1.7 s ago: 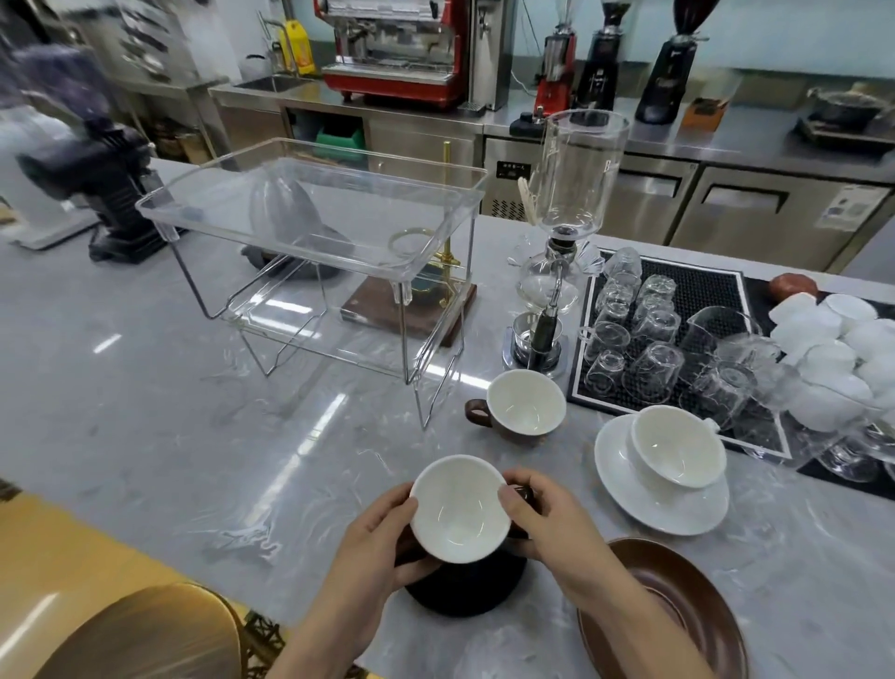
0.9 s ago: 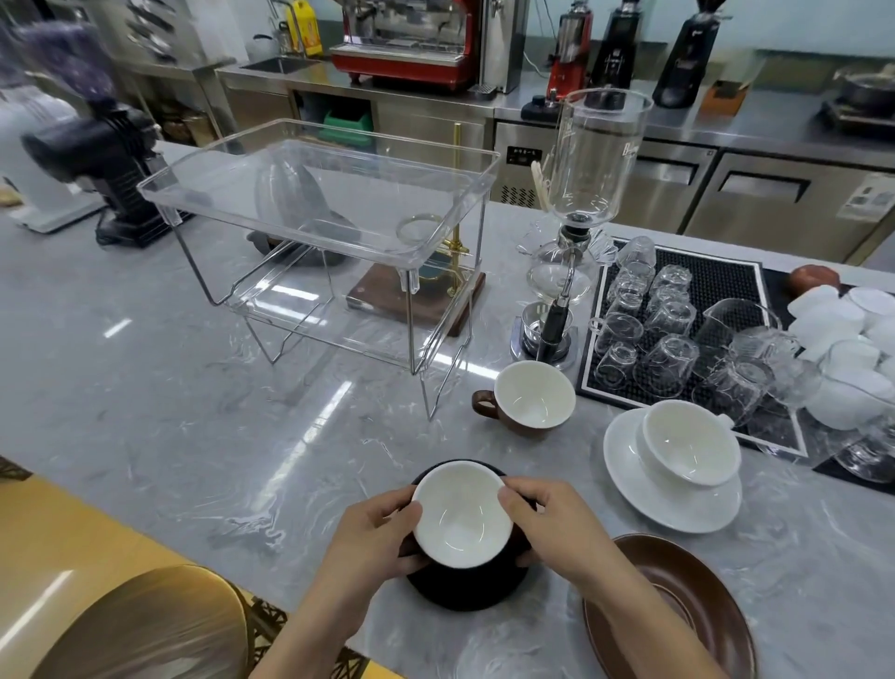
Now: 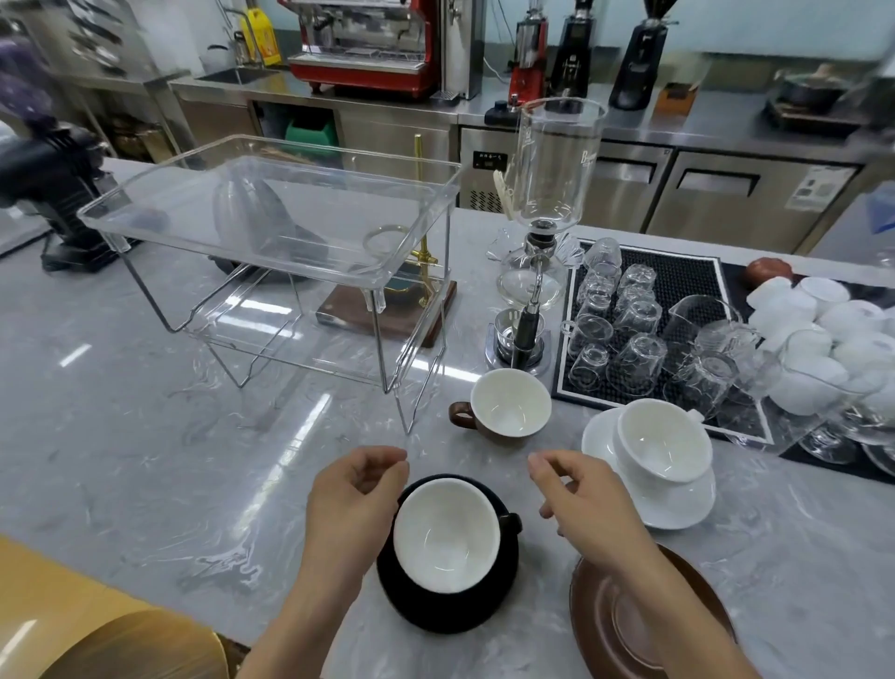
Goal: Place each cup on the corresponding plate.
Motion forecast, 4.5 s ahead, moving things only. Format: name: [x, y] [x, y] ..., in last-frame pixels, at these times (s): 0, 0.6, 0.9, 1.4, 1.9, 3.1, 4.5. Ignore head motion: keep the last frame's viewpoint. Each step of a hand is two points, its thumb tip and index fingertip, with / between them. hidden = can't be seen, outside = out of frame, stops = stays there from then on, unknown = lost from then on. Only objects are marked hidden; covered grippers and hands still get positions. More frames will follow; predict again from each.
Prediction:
brown cup with white interior: [509, 406] [509, 406] [509, 406] [510, 407] [526, 403] [671, 566] [664, 613]
left hand: [399, 468]/[406, 458] [440, 393]/[456, 403] [436, 382]/[454, 398] [443, 381]/[473, 401] [458, 374]/[490, 393] [613, 560]/[624, 549] [611, 607]/[614, 594]
right hand: [528, 454]/[523, 468] [558, 402]/[555, 400] [542, 393]/[538, 396] [546, 393]/[529, 415] [562, 388]/[538, 395] [724, 547]/[688, 551] [712, 595]/[685, 603]

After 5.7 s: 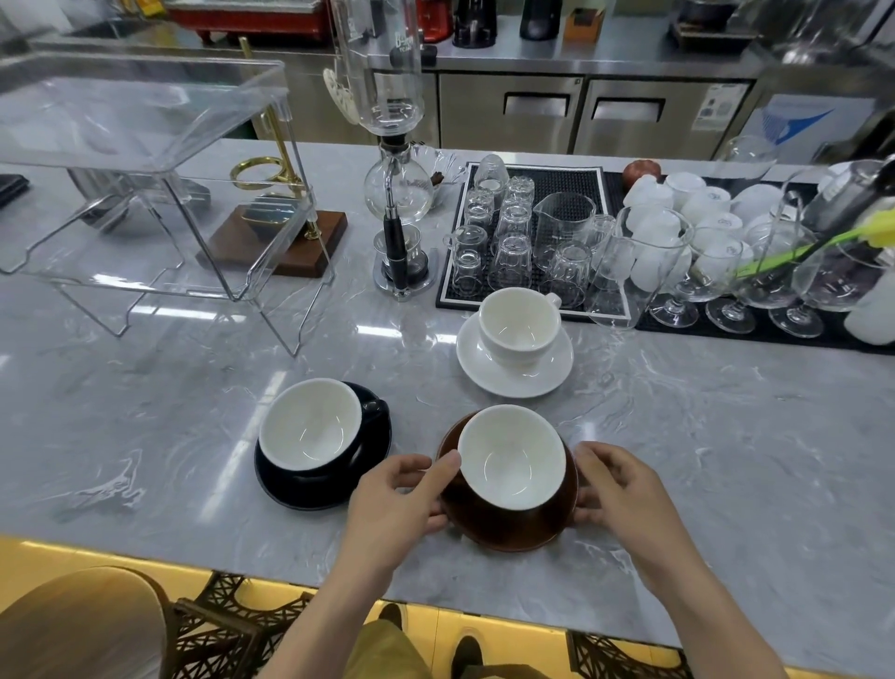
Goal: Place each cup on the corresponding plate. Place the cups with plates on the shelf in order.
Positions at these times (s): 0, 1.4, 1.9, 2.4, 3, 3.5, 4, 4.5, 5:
brown cup with white interior: [512, 458] [489, 403] [373, 330] [66, 90] outside outside [4, 31] [16, 49] outside
brown saucer: [509, 521] [494, 480] [405, 426] [229, 281] outside [50, 82] [74, 116] [74, 123] [46, 144]
left hand: [452, 457]/[434, 457] [438, 427]/[413, 408] [301, 374]/[277, 339] outside outside outside outside outside outside
right hand: [575, 448]/[571, 443] [544, 395]/[547, 380] [432, 315]/[435, 286] [128, 40]/[154, 11] outside outside outside/[78, 31] [36, 10]/[89, 48] outside/[70, 60]

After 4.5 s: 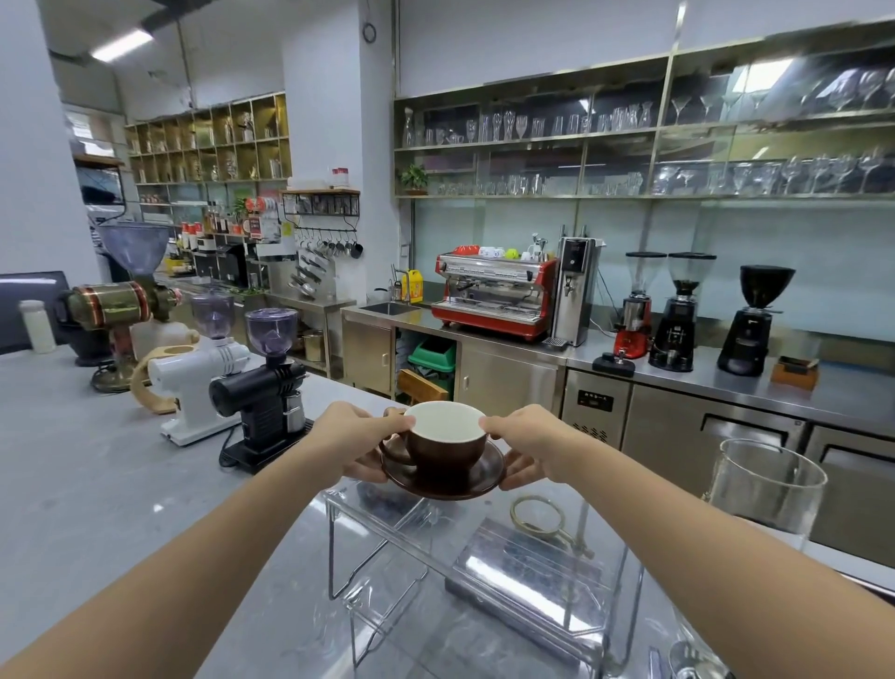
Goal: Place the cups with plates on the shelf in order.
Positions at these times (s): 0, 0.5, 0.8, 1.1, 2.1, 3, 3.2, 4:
brown cup with white interior: [446, 437] [428, 454] [418, 455] [419, 453] [410, 453] stops
brown saucer: [443, 479] [425, 502] [416, 502] [416, 499] [409, 512] stops
left hand: [414, 426]/[394, 442] [389, 442]/[365, 446] [380, 439]/[359, 443] [376, 434]/[354, 451] outside outside outside outside
right hand: [480, 424]/[490, 440] [462, 445]/[480, 453] [452, 447]/[469, 456] [460, 431]/[478, 450] outside outside outside outside

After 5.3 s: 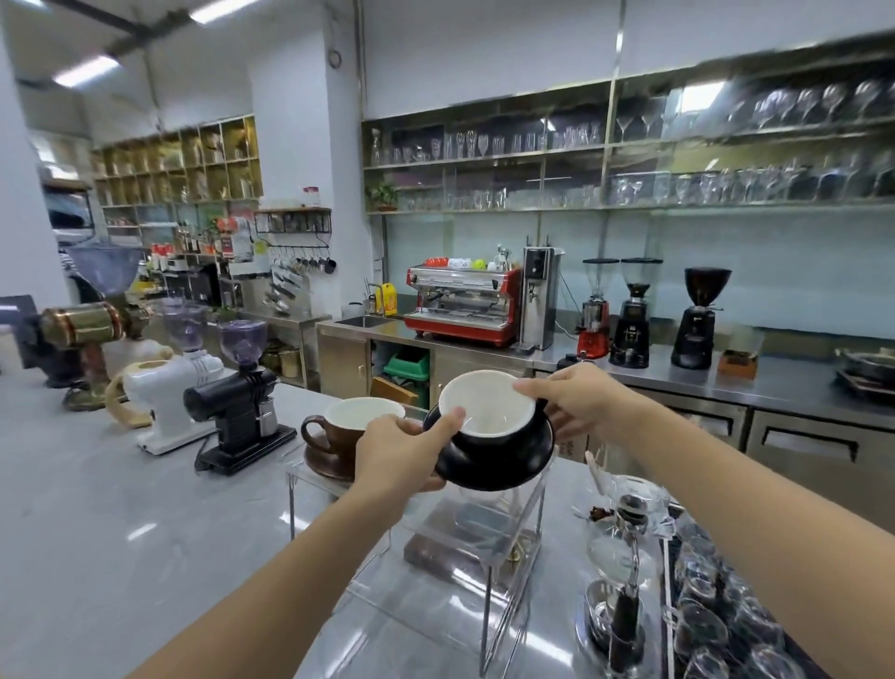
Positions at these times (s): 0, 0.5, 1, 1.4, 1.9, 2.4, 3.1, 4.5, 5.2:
black cup with white interior: [487, 413] [490, 429] [486, 431] stops
left hand: [460, 411]/[429, 435] [471, 424]/[436, 452] [465, 423]/[441, 455] [464, 418]/[440, 460] [427, 369]/[438, 432] [545, 412]/[588, 453] outside outside outside
right hand: [509, 385]/[523, 403] [504, 406]/[533, 417] [506, 410]/[528, 421] [503, 408]/[515, 430] [534, 370]/[546, 395] [650, 463]/[644, 419] outside outside outside

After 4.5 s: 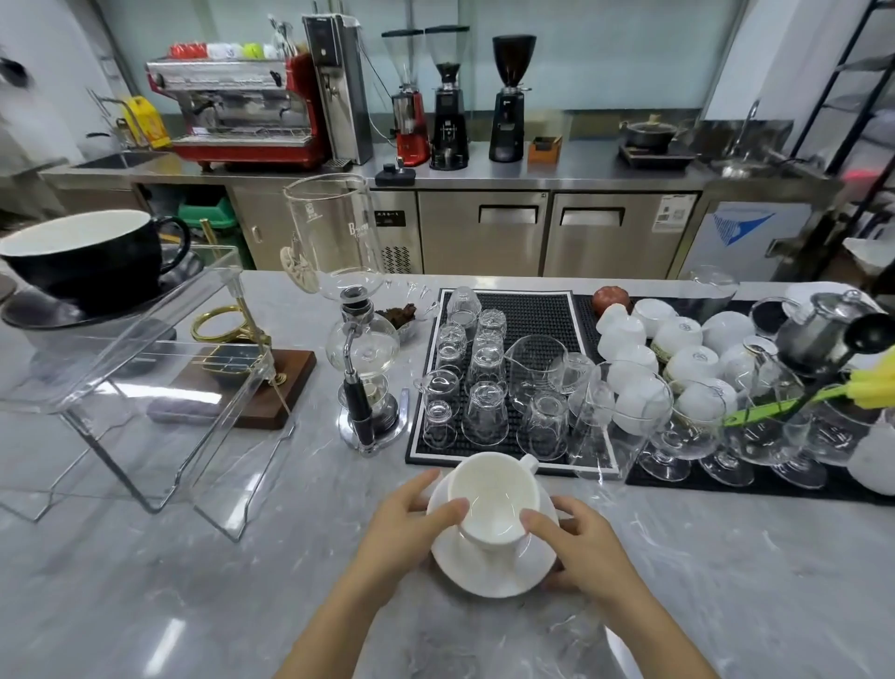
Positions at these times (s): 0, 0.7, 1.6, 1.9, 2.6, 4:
white cup: [494, 501] [488, 517] [345, 623] outside outside [31, 392]
white saucer: [494, 559] [489, 592] outside outside outside outside
left hand: [469, 504]/[452, 471] [466, 543]/[450, 523] outside/[283, 600] outside/[142, 674] outside [6, 384]/[12, 390]
right hand: [520, 519]/[531, 506] [516, 533]/[523, 518] [387, 644]/[395, 583] outside/[280, 619] outside [47, 383]/[62, 375]

